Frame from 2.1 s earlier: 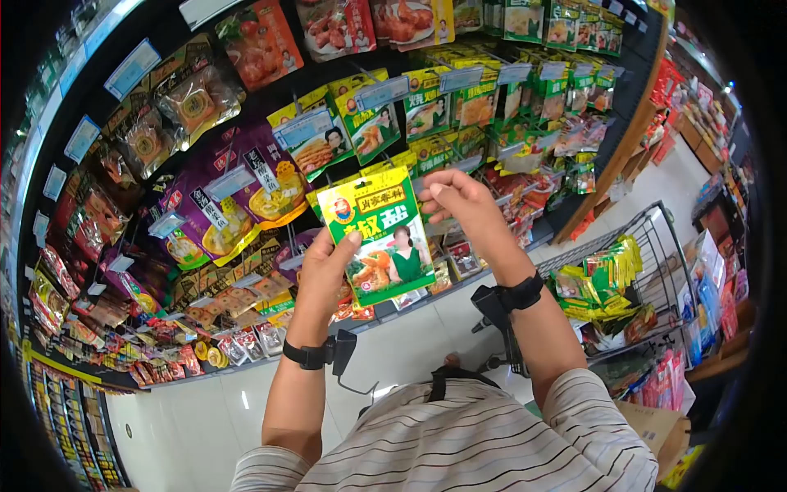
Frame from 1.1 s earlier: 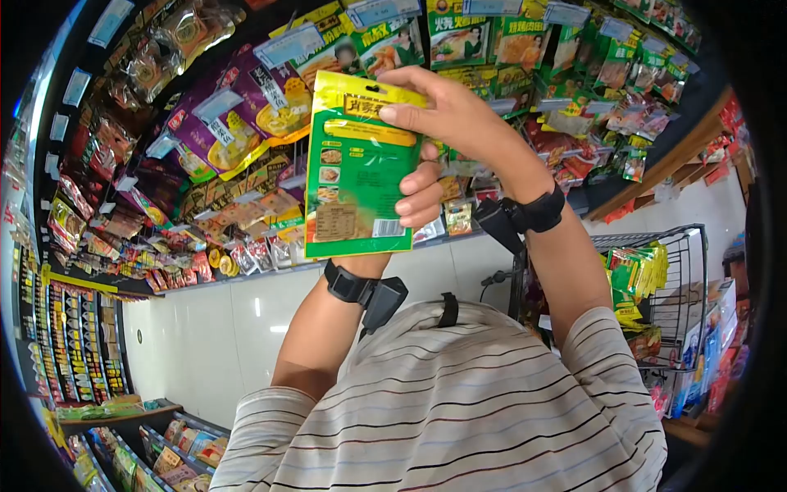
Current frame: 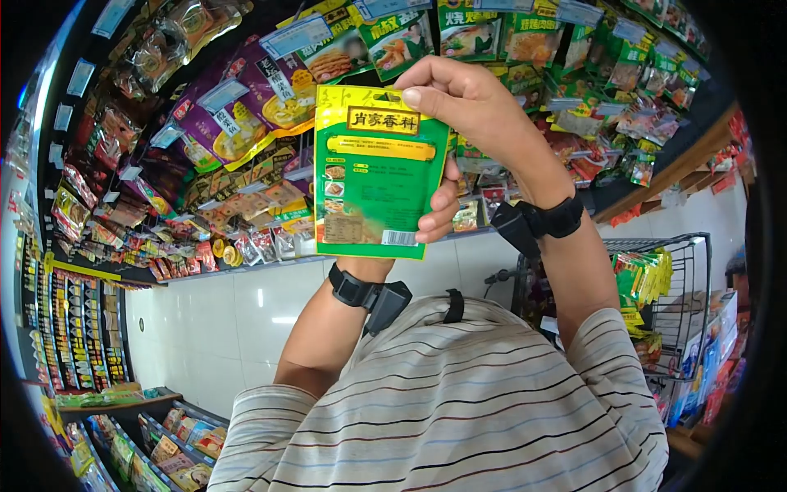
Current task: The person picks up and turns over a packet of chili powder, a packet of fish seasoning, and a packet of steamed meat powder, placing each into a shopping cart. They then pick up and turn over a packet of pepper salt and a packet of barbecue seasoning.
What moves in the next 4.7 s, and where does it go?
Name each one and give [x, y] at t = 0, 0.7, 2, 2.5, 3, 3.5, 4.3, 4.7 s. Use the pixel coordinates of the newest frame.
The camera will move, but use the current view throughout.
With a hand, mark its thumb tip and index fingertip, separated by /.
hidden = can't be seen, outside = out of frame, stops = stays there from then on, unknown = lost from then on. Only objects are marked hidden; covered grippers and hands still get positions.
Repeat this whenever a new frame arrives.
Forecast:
green and yellow pepper salt packet: [379, 172] [370, 170] [358, 175] [356, 168] [340, 158] [348, 172] [359, 182] [366, 184]
left hand: [380, 142]/[453, 172] [378, 144]/[448, 164] [360, 150]/[434, 161] [358, 146]/[425, 164] [352, 138]/[413, 159] [355, 145]/[429, 159] [370, 149]/[445, 165] [377, 152]/[449, 168]
right hand: [409, 96]/[400, 95] [394, 92]/[388, 95] [368, 94]/[363, 98] [372, 92]/[370, 97] [361, 73]/[360, 80] [359, 78]/[359, 88] [369, 84]/[366, 91] [376, 85]/[371, 92]

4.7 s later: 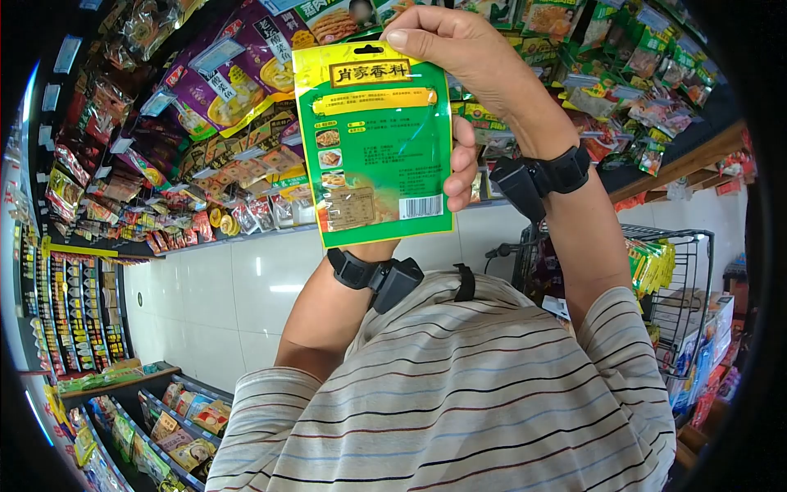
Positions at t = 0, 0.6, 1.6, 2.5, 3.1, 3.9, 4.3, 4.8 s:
green and yellow pepper salt packet: [374, 144] [373, 128] [382, 108] [419, 13] [420, 10] outside stops
left hand: [388, 109]/[469, 131] [373, 104]/[442, 135] [337, 88]/[357, 82] outside outside [382, 32]/[376, 25] [402, 241]/[407, 243] [416, 289]/[419, 288]
right hand: [389, 36]/[381, 45] [403, 36]/[399, 50] outside outside outside [458, 36]/[443, 36] [452, 219]/[443, 219] [498, 314]/[490, 310]

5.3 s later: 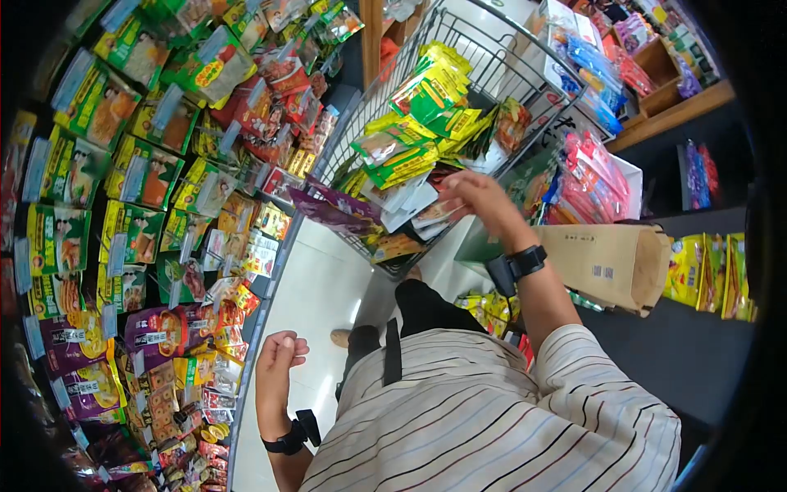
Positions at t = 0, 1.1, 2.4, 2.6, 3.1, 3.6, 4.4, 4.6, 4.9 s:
white steamed meat powder packet: [401, 197] [401, 197] [403, 188] [407, 173] [375, 216] [239, 373] [222, 429] [223, 424] [253, 420]
left hand: [286, 338]/[295, 337] [321, 295]/[328, 298] [333, 295]/[340, 298] [345, 277]/[345, 275] [362, 245]/[357, 235] [224, 394]/[223, 374] [218, 447]/[213, 428] [233, 444]/[223, 420] [261, 443]/[253, 420]
right hand: [454, 181]/[445, 185] [395, 195]/[389, 196] [420, 179]/[419, 178] [438, 149]/[437, 148] [381, 185]/[374, 187] [282, 342]/[270, 318] [253, 433]/[238, 410] [251, 431]/[238, 411] [273, 421]/[267, 407]

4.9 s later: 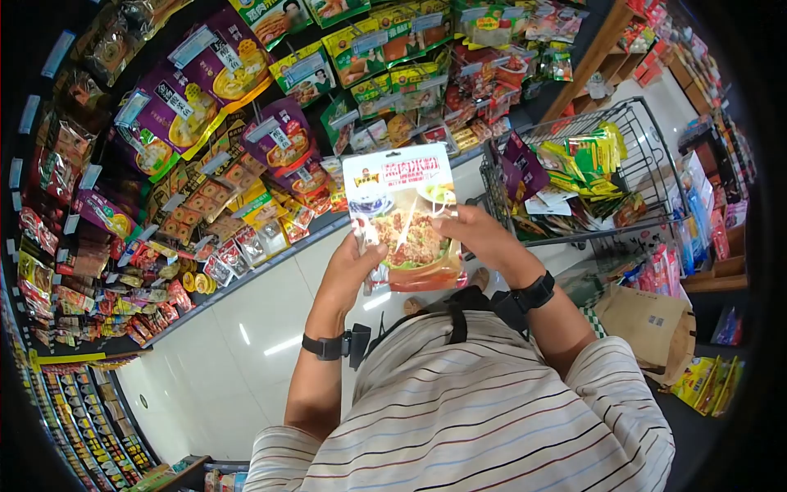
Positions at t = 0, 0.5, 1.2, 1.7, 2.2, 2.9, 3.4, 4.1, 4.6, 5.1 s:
white steamed meat powder packet: [403, 218] [400, 239] [415, 257] [421, 253] [432, 231] [430, 203] [416, 202] [404, 185] [399, 180] [386, 180]
left hand: [386, 245]/[381, 229] [379, 265]/[377, 249] [401, 280]/[396, 261] [405, 277]/[401, 260] [414, 252]/[413, 247] [411, 209]/[415, 217] [396, 205]/[401, 212] [392, 186]/[391, 190] [389, 186]/[399, 189] [384, 173]/[408, 176]
right hand: [436, 225]/[425, 219] [426, 246]/[412, 230] [443, 265]/[429, 247] [450, 264]/[437, 254] [459, 205]/[446, 209] [455, 185]/[440, 191] [440, 186]/[428, 193] [417, 170]/[414, 176] [408, 161]/[403, 165] [400, 197]/[394, 187]

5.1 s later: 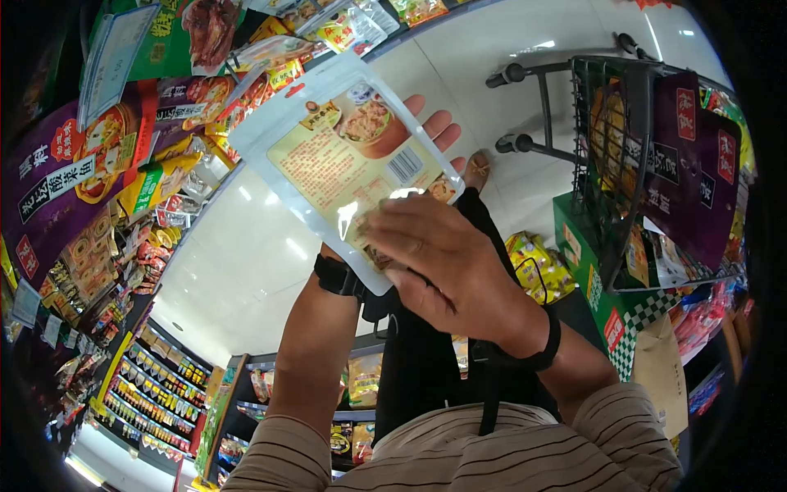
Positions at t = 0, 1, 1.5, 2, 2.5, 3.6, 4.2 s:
white steamed meat powder packet: [350, 166] [328, 180] [324, 167] [357, 132] [380, 97] [345, 30] [341, 15]
left hand: [341, 127]/[418, 106] [339, 134]/[419, 121] [347, 132]/[412, 117] [362, 124]/[387, 126] [350, 101]/[358, 101] [316, 47]/[327, 46] [309, 35]/[318, 36]
right hand: [401, 269]/[379, 238] [394, 289]/[379, 269] [386, 244]/[370, 221] [354, 207]/[371, 128] [409, 83]/[401, 85] [368, 9]/[368, 17] [363, 1]/[362, 2]

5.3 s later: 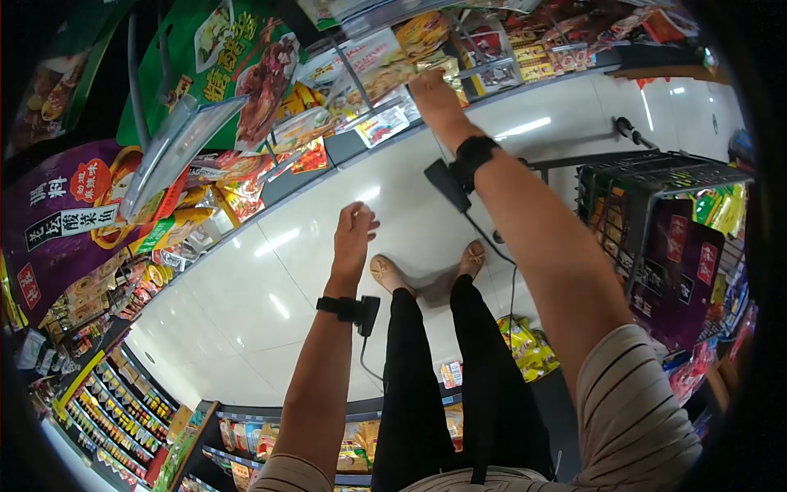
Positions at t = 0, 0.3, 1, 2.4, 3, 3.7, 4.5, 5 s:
green and yellow barbecue seasoning packet: hidden hidden hidden [653, 213] [653, 213] [672, 225] hidden [673, 448]
left hand: [365, 206]/[363, 204] [389, 273]/[389, 274] [440, 403]/[433, 386] [668, 366]/[667, 346] [610, 400]/[603, 385] [590, 414]/[578, 398] unknown
right hand: [408, 86]/[413, 82] [421, 224]/[421, 224] [507, 429]/[488, 427] [691, 359]/[687, 349] [703, 244]/[698, 234] [690, 220]/[686, 206] unknown

